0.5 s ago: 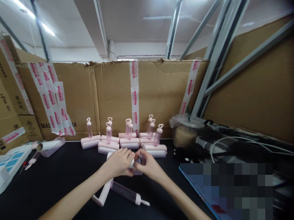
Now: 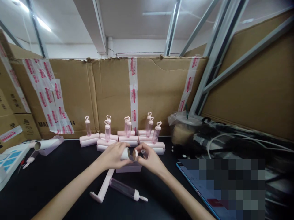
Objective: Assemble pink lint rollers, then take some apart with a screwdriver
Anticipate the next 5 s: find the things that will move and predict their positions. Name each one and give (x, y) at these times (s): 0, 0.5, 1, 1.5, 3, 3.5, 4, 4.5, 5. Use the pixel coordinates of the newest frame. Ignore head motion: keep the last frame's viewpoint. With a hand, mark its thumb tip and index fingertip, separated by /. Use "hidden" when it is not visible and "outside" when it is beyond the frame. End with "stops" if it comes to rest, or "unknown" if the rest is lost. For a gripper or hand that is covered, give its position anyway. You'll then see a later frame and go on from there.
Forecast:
clear-handled screwdriver: (143, 152) (145, 150) (145, 151) (146, 152) (148, 159) (148, 160) (148, 161) (141, 170) (141, 167)
white adhesive roll: (119, 152) (127, 146) (128, 148) (127, 148) (115, 165) stops
round pink end cap: (135, 155) (130, 166) stops
left hand: (132, 160)/(130, 147) (120, 137)/(120, 133) (119, 138)/(120, 136) (118, 139)/(120, 136) (122, 148)/(123, 149) (122, 148)/(123, 150) (122, 149)/(123, 150) (122, 150)/(119, 153) (125, 149)/(121, 153)
right hand: (137, 157)/(136, 152) (136, 150)/(134, 144) (137, 153)/(136, 149) (138, 153)/(140, 152) (144, 155)/(139, 161) (144, 158)/(139, 165) (143, 159)/(139, 166) (137, 168)/(133, 171) (136, 164)/(133, 168)

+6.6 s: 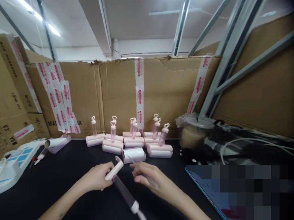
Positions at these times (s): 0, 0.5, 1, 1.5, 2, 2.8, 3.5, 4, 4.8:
clear-handled screwdriver: (144, 173) (147, 165) (161, 160) (158, 179) (159, 178) (149, 172) (147, 158) (137, 170) (172, 148)
white adhesive roll: (134, 154) (134, 154) (134, 154) (134, 154) (134, 154) (134, 154) (133, 155) (118, 170) (77, 149)
translucent roller cover: (135, 159) (135, 159) (135, 159) (135, 159) (135, 159) (135, 159) (133, 161) (118, 173) (80, 153)
pink roller frame: (114, 170) (122, 159) (124, 170) (130, 182) (124, 176) (144, 169) (134, 184) (124, 185) (71, 157)
translucent handle with heart loop: (127, 197) (127, 184) (122, 182) (116, 180) (114, 171) (116, 179) (129, 197) (119, 195) (69, 164)
left hand: (113, 181)/(113, 174) (118, 162)/(109, 150) (117, 169)/(123, 165) (124, 187)/(127, 182) (122, 178)/(123, 162) (123, 189)/(129, 180) (137, 206)/(143, 195) (126, 197)/(130, 186) (74, 164)/(80, 154)
right hand: (136, 176)/(135, 173) (136, 169)/(144, 168) (164, 155)/(153, 154) (146, 167)/(148, 181) (150, 167)/(151, 180) (131, 179)/(137, 168) (140, 159)/(137, 155) (134, 173)/(129, 172) (162, 144)/(161, 141)

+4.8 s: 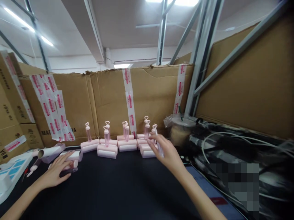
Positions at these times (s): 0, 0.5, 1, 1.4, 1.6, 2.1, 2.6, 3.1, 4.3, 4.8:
clear-handled screwdriver: (158, 147) (154, 151) (150, 156) (139, 185) (123, 183) (139, 185) (133, 193) (124, 195) (133, 178) (132, 181)
white adhesive roll: (149, 154) (147, 156) (129, 165) (122, 162) (104, 184) (106, 189) (106, 190) (106, 188) (107, 186) (93, 167)
pink roller frame: (148, 149) (147, 150) (130, 158) (126, 171) (110, 187) (112, 192) (111, 195) (113, 190) (117, 185) (121, 194)
translucent handle with heart loop: (154, 133) (151, 139) (144, 146) (135, 200) (131, 206) (135, 209) (130, 212) (127, 209) (141, 184) (143, 186)
translucent roller cover: (149, 156) (148, 159) (129, 173) (127, 167) (126, 163) stops
left hand: (69, 171)/(75, 161) (91, 170)/(89, 157) (124, 177)/(120, 163) (104, 154)/(117, 160) (109, 159)/(115, 167) (115, 165)/(116, 174) (115, 167)/(116, 177) (111, 163)/(112, 171) (103, 159)/(109, 164) (95, 148)/(99, 151)
right hand: (150, 143)/(149, 141) (146, 144)/(150, 144) (136, 152)/(138, 153) (131, 187)/(129, 187) (125, 194)/(119, 191) (131, 181)/(130, 195) (125, 190)/(126, 197) (120, 193)/(120, 197) (117, 189)/(129, 179) (121, 197)/(129, 182)

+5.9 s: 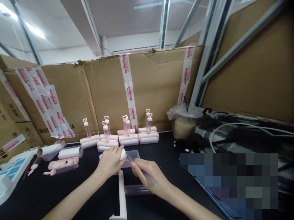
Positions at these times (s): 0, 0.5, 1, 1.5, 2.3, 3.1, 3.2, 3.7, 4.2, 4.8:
clear-handled screwdriver: (143, 171) (146, 159) (143, 162) (144, 164) (140, 178) (152, 164) (152, 167) (132, 176) (132, 169) (135, 168)
white adhesive roll: (114, 155) (113, 150) (114, 152) (113, 149) (125, 157) stops
pink roller frame: (122, 196) (122, 196) (122, 196) (122, 196) (122, 196) (120, 179) (121, 170) (130, 175) (129, 164) (133, 165)
translucent handle with heart loop: (139, 190) (139, 190) (139, 190) (139, 190) (137, 192) (107, 177) (109, 174) (110, 189) (109, 181) (110, 177)
round pink end cap: (124, 155) (133, 162) (133, 162) (133, 162) hidden hidden hidden hidden hidden hidden
left hand: (125, 158)/(123, 147) (110, 140)/(108, 138) (110, 144)/(109, 144) (108, 141)/(109, 142) (111, 176)/(112, 178) (115, 179)/(114, 167) (114, 175)/(113, 167) (123, 188)/(128, 184) (123, 179)/(123, 184) (124, 179)/(126, 179)
right hand: (133, 163)/(138, 175) (139, 151)/(143, 165) (135, 155)/(139, 169) (136, 155)/(141, 169) (133, 191)/(136, 181) (150, 161)/(139, 166) (145, 169)/(136, 164) (118, 187)/(126, 177) (122, 171)/(125, 168) (122, 173)/(126, 170)

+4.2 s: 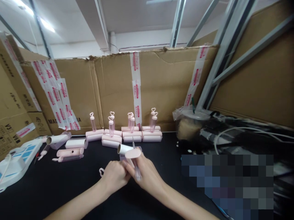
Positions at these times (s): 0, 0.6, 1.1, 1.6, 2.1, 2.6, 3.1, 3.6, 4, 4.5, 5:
clear-handled screwdriver: (136, 162) (139, 161) (139, 158) (134, 159) (137, 173) (179, 153) (159, 170) (159, 172) (158, 173) (155, 172) (150, 172)
pink roller frame: (133, 158) (137, 159) (138, 154) (131, 157) (132, 178) (119, 164) (129, 175) (128, 176) (127, 179) (125, 175) (123, 170)
translucent handle with heart loop: (113, 172) (113, 169) (113, 167) (112, 170) (111, 173) (109, 165) (117, 170) (116, 171) (115, 172) (115, 174) (112, 172)
left hand: (126, 172)/(126, 176) (128, 171)/(129, 172) (129, 166)/(127, 168) (127, 169)/(127, 172) (125, 180)/(126, 181) (120, 167)/(121, 158) (124, 177)/(130, 168) (122, 175)/(127, 173) (123, 177)/(127, 177) (120, 174)/(122, 175) (118, 168)/(120, 171)
right hand: (126, 163)/(129, 160) (127, 164)/(131, 162) (126, 158)/(131, 160) (124, 162)/(127, 161) (128, 178)/(126, 172) (196, 149)/(163, 139) (149, 160)/(149, 175) (152, 163)/(150, 179) (150, 163)/(150, 180) (147, 163)/(145, 181) (144, 164)/(144, 184)

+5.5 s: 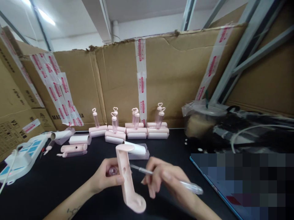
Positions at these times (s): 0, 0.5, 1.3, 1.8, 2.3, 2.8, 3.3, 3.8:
clear-handled screwdriver: (168, 179) (155, 157) (152, 144) (151, 159) (86, 157) (141, 159) (161, 147) (168, 149)
white adhesive roll: (136, 149) (136, 149) (133, 150) (131, 159) (70, 158) (68, 155) stops
pink roller frame: (128, 177) (138, 172) (142, 176) (134, 179) (71, 174) (61, 172) stops
translucent handle with heart loop: (113, 171) (113, 173) (134, 185) (128, 187) (70, 183) (56, 180) stops
translucent roller cover: (139, 156) (139, 156) (134, 159) (133, 169) (72, 165) (69, 162) stops
pink lint roller: (115, 131) (115, 131) (115, 131) (115, 131) (115, 131) (115, 131) (122, 137) (151, 145)
translucent roller cover: (114, 142) (114, 142) (114, 142) (114, 142) (114, 142) (114, 142) (123, 149) (140, 167)
left hand: (125, 176)/(128, 173) (136, 179)/(134, 173) (141, 190)/(147, 181) (132, 190)/(134, 180) (71, 184)/(76, 176) (101, 161)/(100, 146) (120, 151)/(118, 141) (136, 173)/(131, 154)
right hand: (160, 171)/(155, 189) (145, 163)/(141, 150) (142, 153)/(138, 141) (140, 168)/(137, 158) (78, 169)/(79, 155) (127, 161)/(127, 164) (145, 148)/(145, 133) (154, 144)/(151, 144)

